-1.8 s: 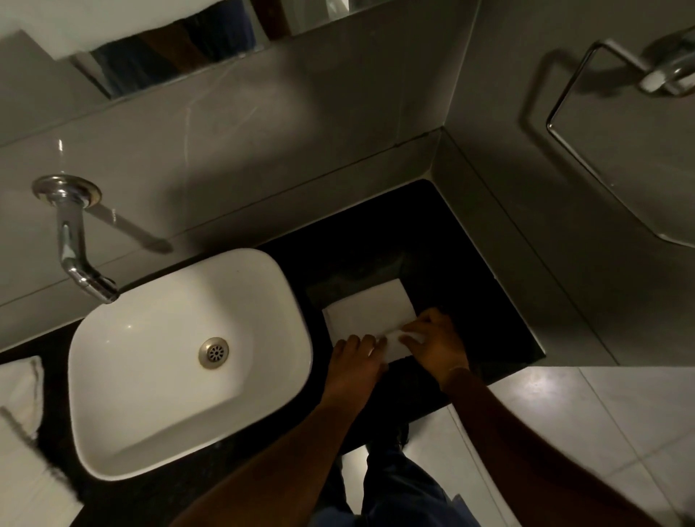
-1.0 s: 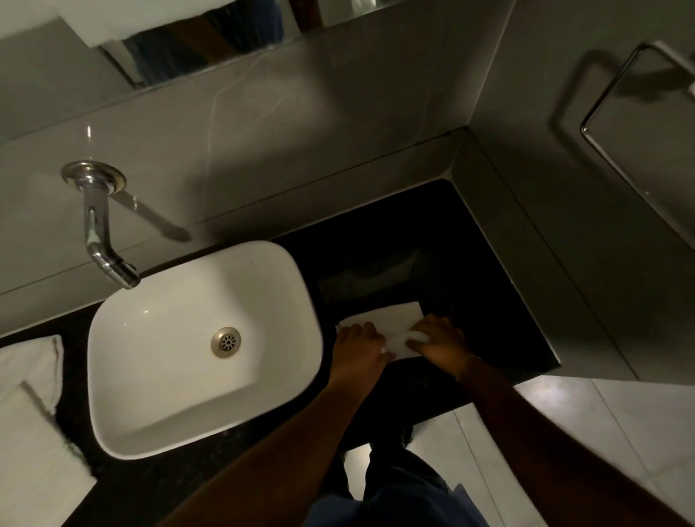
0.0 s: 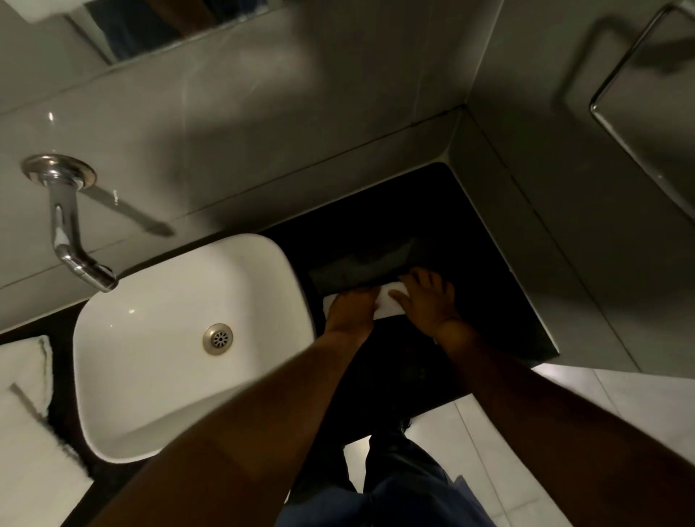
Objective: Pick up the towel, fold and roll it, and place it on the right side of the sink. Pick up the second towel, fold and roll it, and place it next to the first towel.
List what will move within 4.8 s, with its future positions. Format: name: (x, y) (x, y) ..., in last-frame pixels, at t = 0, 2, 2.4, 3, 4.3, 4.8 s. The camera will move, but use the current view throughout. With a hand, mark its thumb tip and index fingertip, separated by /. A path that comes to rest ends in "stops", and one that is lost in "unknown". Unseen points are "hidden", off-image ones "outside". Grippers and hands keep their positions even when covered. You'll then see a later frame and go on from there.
white hand towel: (376, 302) hidden (449, 188) stops
white hand towel: (33, 462) (33, 462) (33, 462) (33, 462) (52, 459) (41, 465)
left hand: (374, 300)/(374, 283) (354, 401)/(371, 356) (333, 360)/(338, 317) (38, 470)/(10, 457) outside/(43, 512) outside/(35, 516)

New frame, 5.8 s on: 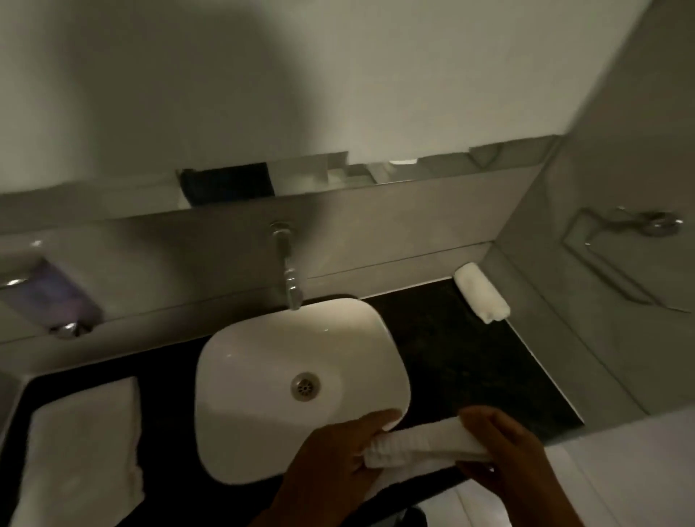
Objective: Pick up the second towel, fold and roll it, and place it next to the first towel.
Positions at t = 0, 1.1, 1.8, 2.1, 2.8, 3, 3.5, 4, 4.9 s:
white hand towel: (424, 448) (458, 390) (456, 380) (457, 379) (454, 377) (449, 378) (451, 370) (451, 377) (452, 378)
left hand: (387, 453)/(403, 419) (452, 437)/(454, 438) (456, 441)/(467, 437) (462, 436)/(473, 420) (467, 443)/(469, 430) (464, 426)/(465, 417) (460, 421)/(457, 409) (471, 406)/(461, 398) (457, 398)/(459, 380)
right hand: (457, 420)/(454, 419) (506, 438)/(500, 431) (499, 423)/(508, 416) (507, 441)/(491, 433) (501, 438)/(489, 427) (499, 443)/(485, 424) (485, 399)/(487, 400) (492, 411)/(482, 399) (490, 409)/(477, 394)

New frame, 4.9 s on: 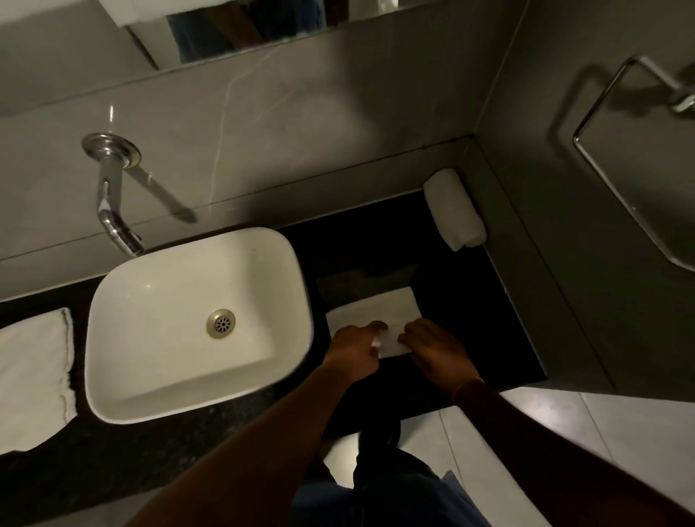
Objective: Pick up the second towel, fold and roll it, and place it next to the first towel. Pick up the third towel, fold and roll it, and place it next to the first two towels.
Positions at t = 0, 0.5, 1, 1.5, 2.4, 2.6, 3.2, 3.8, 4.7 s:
white hand towel: (377, 322) (376, 323) (372, 321) (372, 316) (417, 218) (419, 212) (421, 204) hidden hidden
white hand towel: (35, 378) (35, 378) (35, 378) (35, 378) (35, 378) (35, 378) (35, 378) (35, 378) (90, 407)
left hand: (374, 346)/(384, 324) (369, 333)/(363, 300) (386, 339)/(373, 297) (379, 334)/(377, 293) (376, 348)/(390, 304) (357, 376)/(375, 333) (328, 355)/(347, 313) (53, 400)/(48, 374) (93, 474)/(98, 461)
right hand: (417, 358)/(404, 340) (388, 322)/(392, 311) (387, 293)/(394, 298) (386, 303)/(391, 302) (415, 249)/(429, 244) (429, 237)/(441, 229) (420, 238)/(435, 208) (347, 264)/(361, 236) (66, 454)/(95, 423)

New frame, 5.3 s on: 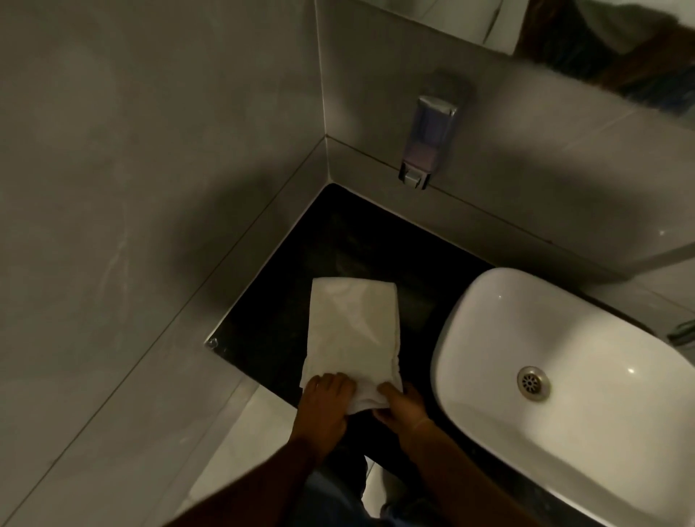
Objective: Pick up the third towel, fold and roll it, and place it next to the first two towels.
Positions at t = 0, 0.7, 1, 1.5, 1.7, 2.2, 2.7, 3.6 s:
white hand towel: (352, 342) (355, 335) (356, 333) (351, 326) (352, 331) (352, 328) (343, 337) (342, 338)
left hand: (343, 422)/(352, 396) (335, 378)/(337, 369) (342, 398)/(352, 385) (346, 374)/(349, 359) (334, 369)/(342, 363) (346, 385)/(345, 370) (338, 365)/(341, 350) (328, 352)/(329, 339)
right hand: (378, 392)/(383, 384) (389, 377)/(400, 375) (371, 407)/(366, 384) (378, 387)/(367, 363) (369, 368)/(366, 362) (362, 385)/(369, 366) (364, 359)/(360, 349) (360, 351)/(357, 339)

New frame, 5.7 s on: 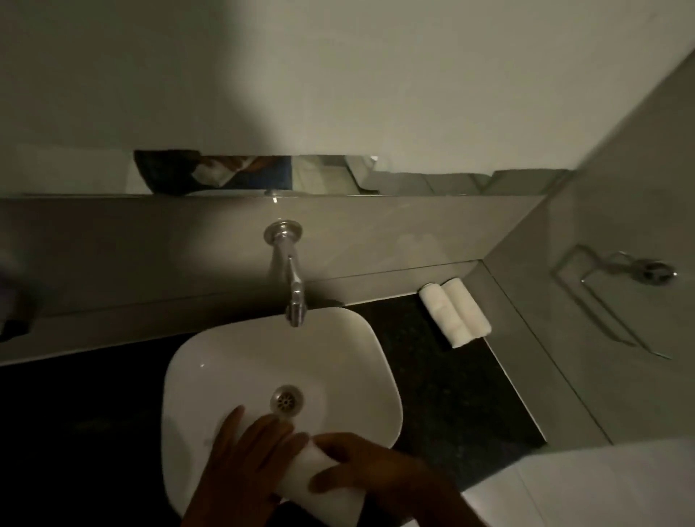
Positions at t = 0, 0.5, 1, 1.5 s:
white hand towel: (320, 487) (433, 320) (436, 316) (439, 315)
left hand: (282, 475)/(297, 443) (422, 437)/(437, 406) (434, 407)/(435, 390) (437, 412)/(436, 400)
right hand: (311, 481)/(292, 450) (437, 325)/(439, 323) (443, 327)/(448, 350) (451, 321)/(452, 345)

